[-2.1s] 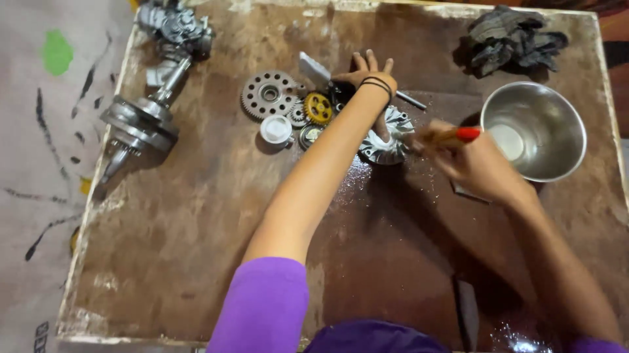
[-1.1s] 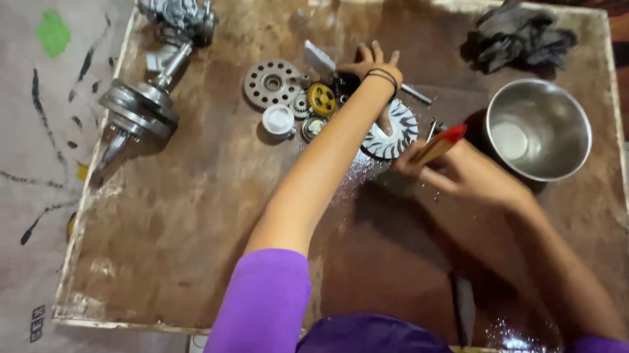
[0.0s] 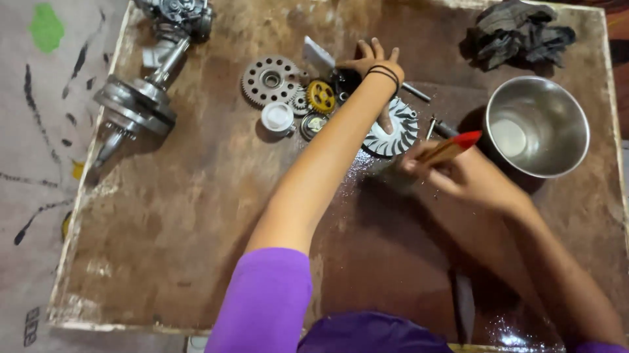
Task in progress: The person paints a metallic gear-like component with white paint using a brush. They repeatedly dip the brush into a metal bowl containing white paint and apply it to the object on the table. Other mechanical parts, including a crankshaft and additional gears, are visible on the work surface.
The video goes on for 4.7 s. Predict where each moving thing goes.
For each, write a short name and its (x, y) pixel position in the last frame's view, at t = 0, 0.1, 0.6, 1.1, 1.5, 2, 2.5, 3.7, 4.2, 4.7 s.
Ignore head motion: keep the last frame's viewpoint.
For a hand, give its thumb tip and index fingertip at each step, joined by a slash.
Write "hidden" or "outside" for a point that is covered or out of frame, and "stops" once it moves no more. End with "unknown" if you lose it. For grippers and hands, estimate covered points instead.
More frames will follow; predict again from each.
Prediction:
wooden paintbrush with red tip: (432, 157) (451, 127) (464, 103) (464, 106) (457, 93) (452, 83) (426, 91) (420, 102) (408, 105) (412, 108)
left hand: (394, 97)/(393, 48) (397, 92)/(392, 50) (395, 101)/(394, 52) (386, 128)/(393, 51) (392, 107)/(392, 53) (394, 123)/(409, 67) (381, 170)/(390, 144) (380, 158)/(392, 138) stops
right hand: (414, 171)/(407, 161) (426, 146)/(421, 143) (444, 114)/(442, 112) (446, 106)/(444, 105) (437, 102)/(439, 102) (435, 91)/(437, 87) (411, 102)/(418, 93) (405, 107)/(405, 95) (402, 108)/(405, 99) (398, 116)/(401, 106)

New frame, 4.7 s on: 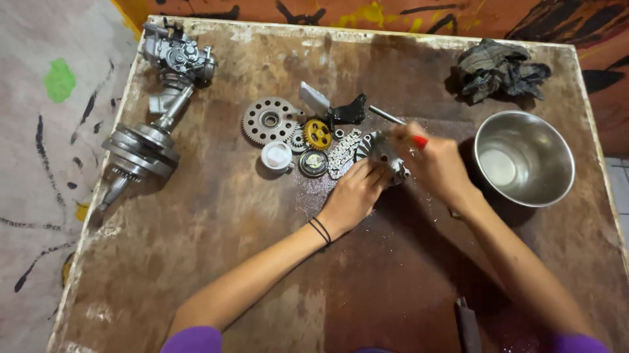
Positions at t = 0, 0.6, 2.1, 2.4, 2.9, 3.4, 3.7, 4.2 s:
wooden paintbrush with red tip: (403, 143) (397, 148) (404, 154) (385, 164) (390, 155) (387, 148) (382, 147) (402, 124)
right hand: (390, 151)/(392, 141) (391, 149)/(392, 140) (397, 154)/(390, 133) (387, 169)/(380, 155) (386, 160)/(384, 148) (383, 154)/(385, 148) (382, 148)/(386, 138) (390, 132)/(397, 124)

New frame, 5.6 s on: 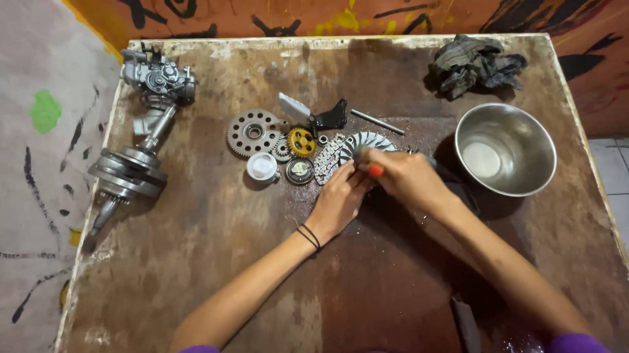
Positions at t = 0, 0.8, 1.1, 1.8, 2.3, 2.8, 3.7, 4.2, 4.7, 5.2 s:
wooden paintbrush with red tip: (369, 163) (395, 140) (367, 170) (379, 133) (360, 164) (372, 130) (395, 130) (398, 129) (399, 139) (406, 139)
right hand: (375, 171)/(367, 157) (387, 150)/(386, 138) (373, 176)/(366, 163) (368, 148)/(368, 138) (374, 163)/(365, 151) (373, 148)/(371, 137) (391, 133)/(392, 127) (388, 143)/(386, 136) (390, 153)/(387, 146) (399, 148)/(397, 141)

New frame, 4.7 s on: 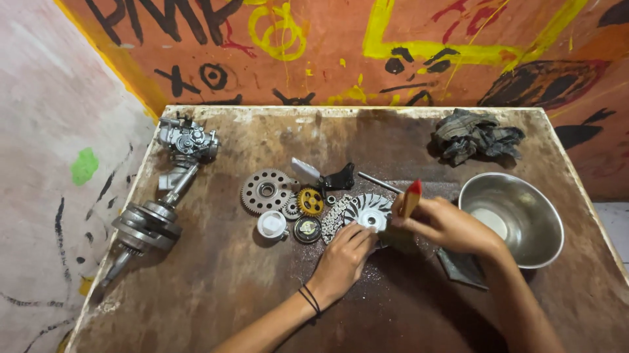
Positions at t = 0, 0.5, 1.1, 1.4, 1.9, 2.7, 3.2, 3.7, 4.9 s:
wooden paintbrush with red tip: (407, 207) (414, 207) (413, 209) (414, 208) (413, 205) (418, 189) (405, 198) (408, 201) (405, 229)
left hand: (364, 250)/(374, 234) (362, 251)/(376, 234) (364, 250)/(375, 232) (364, 252)/(376, 232) (362, 254)/(376, 233) (367, 248)/(376, 232) (384, 251)/(370, 222) (385, 250)/(369, 216) (397, 255)/(376, 208)
right hand: (399, 220)/(396, 212) (408, 215)/(405, 208) (404, 220)/(402, 209) (406, 217)/(403, 206) (409, 215)/(404, 205) (407, 199)/(405, 191) (398, 204)/(399, 196) (402, 210)/(404, 201) (403, 238)/(403, 232)

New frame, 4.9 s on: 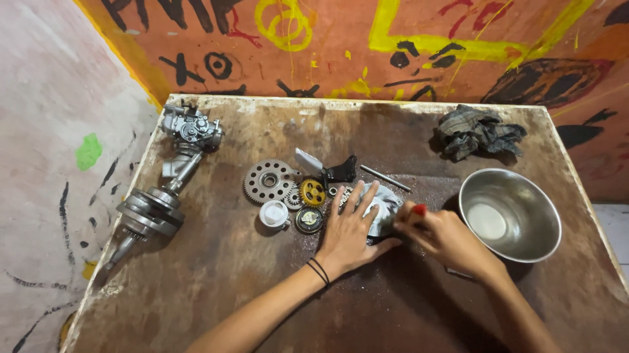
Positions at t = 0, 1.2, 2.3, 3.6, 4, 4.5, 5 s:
wooden paintbrush with red tip: (407, 218) (424, 212) (405, 211) (415, 203) (420, 205) (420, 197) (416, 208)
left hand: (398, 244)/(378, 197) (389, 210)/(385, 205) (383, 207)/(381, 199) (381, 205)/(381, 200) (382, 206)/(380, 202) (386, 211)/(379, 201) (386, 212)/(375, 211)
right hand: (404, 226)/(405, 220) (415, 221)/(414, 215) (402, 221)/(405, 211) (408, 209)/(407, 202) (408, 214)/(408, 209) (409, 209)/(409, 204) (408, 218)/(406, 210)

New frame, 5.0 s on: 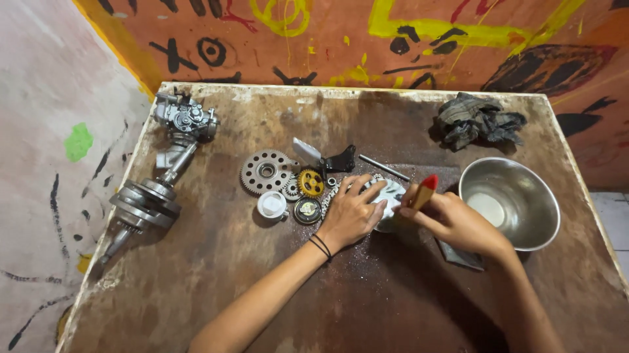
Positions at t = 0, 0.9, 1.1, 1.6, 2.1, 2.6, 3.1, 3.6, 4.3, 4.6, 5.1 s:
wooden paintbrush with red tip: (417, 201) (433, 201) (419, 227) (415, 217) (424, 216) (443, 205) (440, 210) (418, 226) (413, 229) (414, 230) (432, 201)
right hand: (408, 211)/(407, 203) (421, 216)/(417, 210) (412, 233)/(407, 227) (410, 228)/(407, 222) (414, 225)/(410, 218) (426, 216)/(422, 212) (422, 221)/(420, 215) (413, 225)/(413, 221) (406, 230)/(402, 222) (410, 231)/(406, 223) (417, 218)/(413, 209)

